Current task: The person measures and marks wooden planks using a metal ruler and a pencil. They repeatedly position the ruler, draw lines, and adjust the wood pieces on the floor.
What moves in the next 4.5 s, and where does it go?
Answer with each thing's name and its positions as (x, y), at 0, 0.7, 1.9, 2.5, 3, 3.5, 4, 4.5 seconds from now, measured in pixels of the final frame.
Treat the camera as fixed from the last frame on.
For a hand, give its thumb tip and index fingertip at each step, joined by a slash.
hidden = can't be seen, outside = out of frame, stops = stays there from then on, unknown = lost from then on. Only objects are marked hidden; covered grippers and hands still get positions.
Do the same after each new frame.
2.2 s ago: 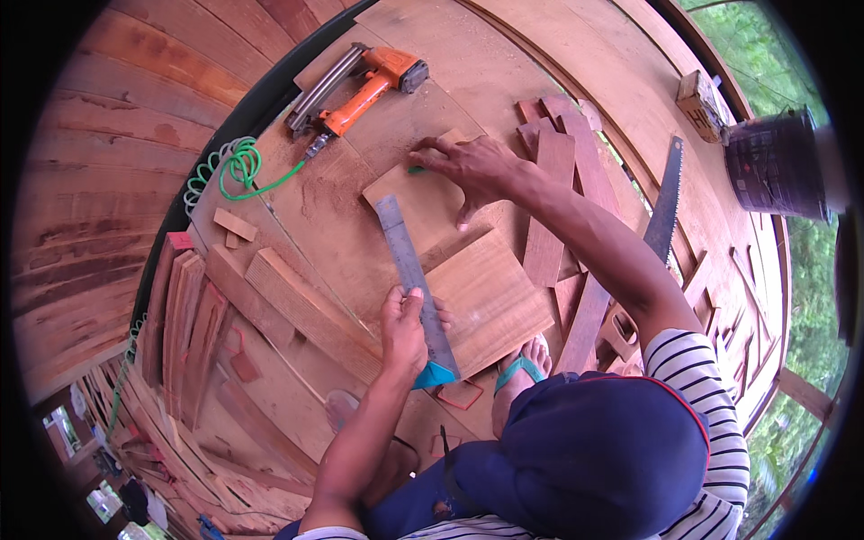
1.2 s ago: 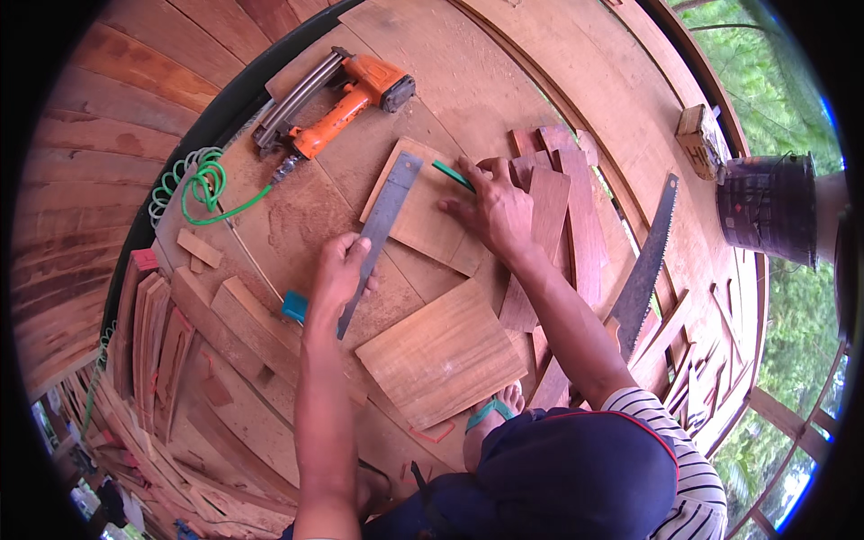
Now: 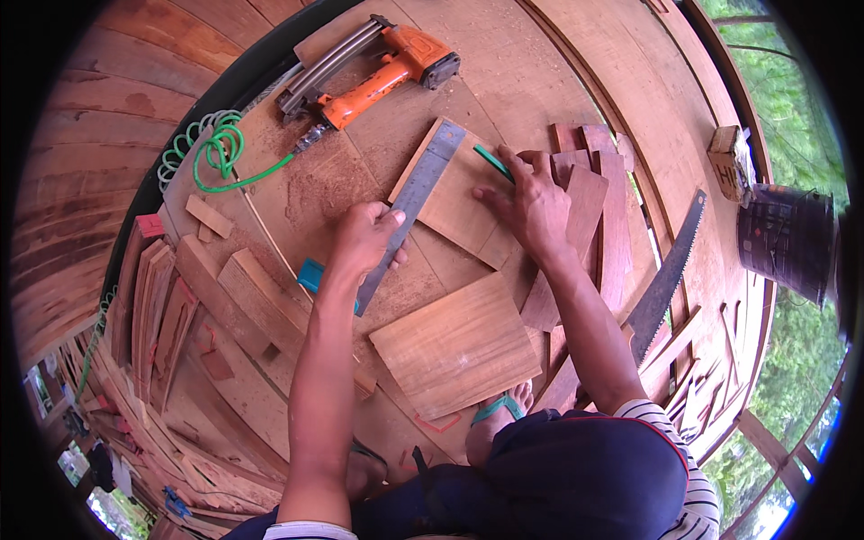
metal try square with teal handle: (402, 213) hidden (380, 275) (377, 276) (376, 281) (409, 301) (455, 326) (444, 319)
green pencil: (494, 162) (494, 162) (526, 339) (555, 316) (546, 311) (504, 305) (594, 303) (575, 294)
larger light wooden board: (455, 346) (455, 346) (458, 348) (463, 325) (505, 251) (469, 235) stops
right hand: (480, 191)/(502, 151) (479, 191)/(502, 151) (510, 356)/(527, 337) (535, 324)/(524, 326) (515, 314)/(516, 308) (485, 314)/(469, 314) (587, 290)/(562, 287) (551, 280)/(539, 271)

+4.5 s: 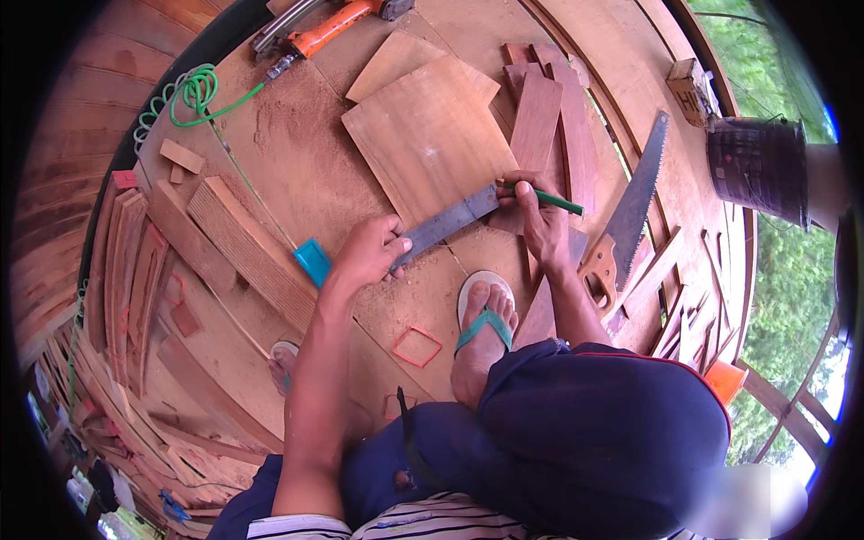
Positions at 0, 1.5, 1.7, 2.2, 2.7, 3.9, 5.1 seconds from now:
metal try square with teal handle: (414, 242) (413, 245) (414, 242) (412, 243) (379, 180) (379, 178) (372, 178)
green pencil: (545, 197) (536, 227) (531, 222) (528, 216) (538, 174) (516, 139) (487, 141)
left hand: (409, 243)/(405, 247) (406, 244)/(397, 254) (402, 243)/(392, 251) (403, 243)/(393, 253) (375, 182)/(369, 193) (371, 177)/(361, 188) (362, 179)/(351, 188)
right hand: (519, 182)/(506, 180) (511, 207)/(508, 198) (506, 204)/(501, 195) (503, 204)/(501, 194) (504, 158)/(497, 155) (482, 129)/(478, 125) (461, 131)/(458, 121)

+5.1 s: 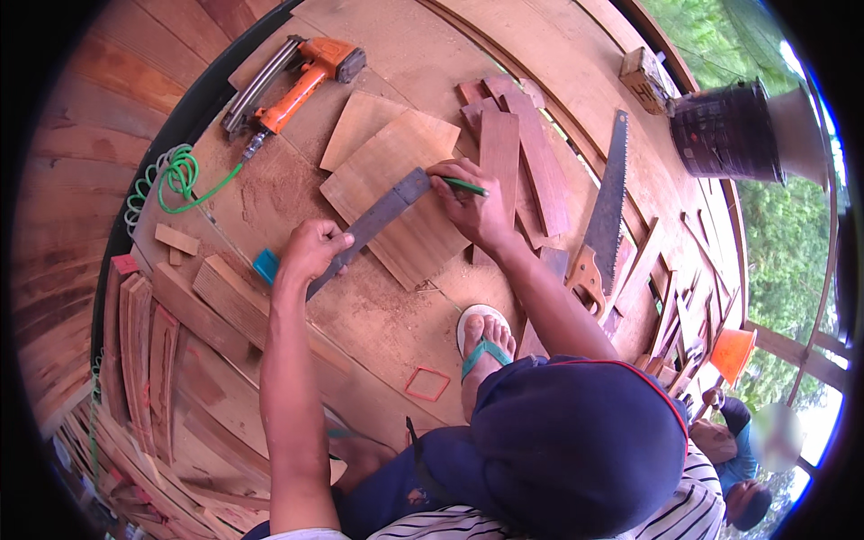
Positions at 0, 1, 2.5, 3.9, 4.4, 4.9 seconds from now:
metal try square with teal handle: (359, 234) (306, 165) (321, 171) (406, 210) (417, 202) (413, 202)
green pencil: (459, 184) (683, 350) hidden hidden hidden hidden
left hand: (350, 236)/(342, 246) (287, 182)/(287, 181) (315, 192)/(305, 201) (428, 227)/(377, 189) (461, 290)/(431, 194) (452, 278)/(433, 198)
right hand: (433, 179)/(429, 170) (677, 366)/(672, 364) (694, 416)/(695, 411) (469, 272)/(463, 290) (470, 263)/(461, 285) (462, 267)/(462, 290)

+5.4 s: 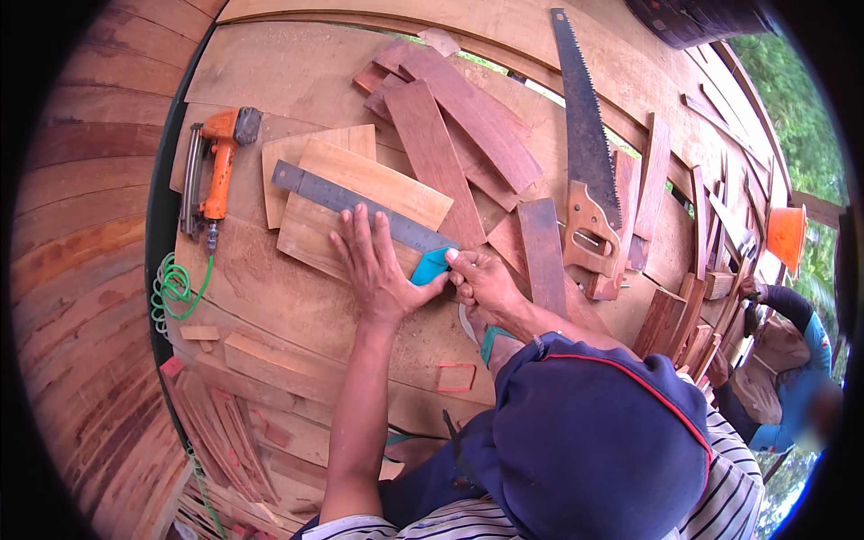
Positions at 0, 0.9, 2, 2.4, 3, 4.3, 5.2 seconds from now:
metal try square with teal handle: (367, 213) (371, 208) (368, 203) (373, 202) (322, 258) (261, 304) (311, 263)
short red pencil: hidden (487, 249) (469, 219) (462, 208) (422, 191) (310, 156) (341, 169)
larger light wooden board: (362, 215) (362, 215) (362, 215) (362, 215) (375, 230) (397, 309) (397, 309)
smaller light wooden board: (305, 155) (305, 155) (305, 155) (305, 155) (305, 155) (306, 222) (247, 262)
left hand: (440, 268)/(378, 210) (447, 268)/(379, 207) (448, 264)/(382, 206) (446, 264)/(384, 209) (393, 318)/(354, 306) (282, 345)/(260, 338) (320, 285)/(296, 277)
right hand: (450, 252)/(454, 272) (486, 247)/(475, 245) (390, 204)/(394, 194) (481, 213)/(468, 210) (405, 210)/(419, 192) (377, 213)/(302, 156) (352, 197)/(335, 179)

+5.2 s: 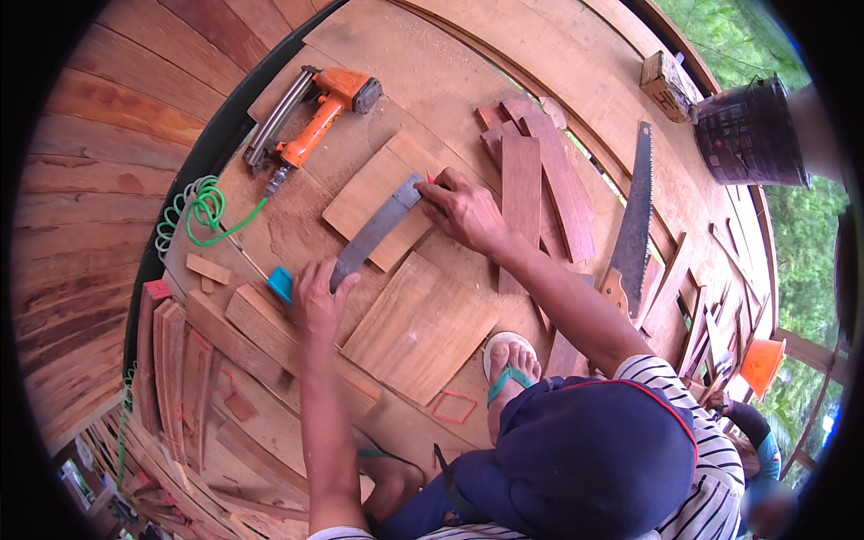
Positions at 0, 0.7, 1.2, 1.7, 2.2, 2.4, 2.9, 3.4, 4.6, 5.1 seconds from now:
metal try square with teal handle: (356, 252) (354, 256) (356, 256) (359, 252) (325, 256) (316, 259) (350, 270) (377, 260) (370, 241) (365, 228)
short red pencil: (429, 180) (431, 177) (431, 176) (429, 178) (417, 260) (405, 351) (441, 218) (504, 209) (482, 202) (459, 179)
larger light wooden board: (421, 328) (421, 328) (421, 328) (421, 328) (421, 328) (418, 323) (439, 228) stops
reddish-brown wooden plank: (520, 209) (520, 209) (520, 209) (520, 209) (520, 209) (520, 209) (511, 161) (499, 158) stops
left hand: (356, 277)/(335, 259) (359, 273)/(338, 261) (361, 274)/(339, 261) (360, 276)/(339, 263) (337, 274)/(311, 262) (331, 281)/(302, 269) (344, 299)/(322, 278) (370, 282)/(361, 255) (374, 257)/(351, 242) (368, 244)/(346, 230)
right hand: (428, 209)/(420, 186) (430, 205)/(423, 184) (429, 203)/(422, 183) (426, 206)/(420, 184) (435, 323)/(404, 263) (441, 381)/(396, 348) (461, 295)/(433, 222) (507, 217)/(498, 205) (479, 204)/(483, 198) (461, 183)/(464, 176)

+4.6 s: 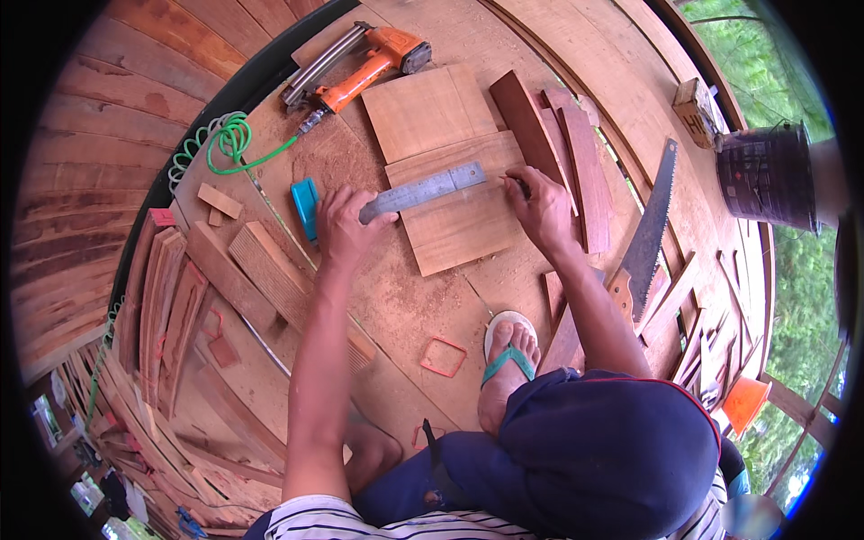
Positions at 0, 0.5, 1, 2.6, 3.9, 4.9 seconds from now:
metal try square with teal handle: (391, 200) (389, 187) (388, 187) (409, 242) (391, 224) (470, 212)
short red pencil: (510, 181) (492, 155) (487, 154) (512, 217) hidden hidden
left hand: (392, 217)/(373, 198) (389, 203)/(370, 185) (385, 202)/(366, 186) (406, 259)/(387, 244) (400, 241)/(378, 237) (471, 225)/(450, 163)
right hand: (507, 182)/(512, 178) (493, 158)/(497, 153) (486, 158)/(492, 154) (513, 220)/(517, 214) (531, 239)/(523, 230) (498, 291)/(497, 280)

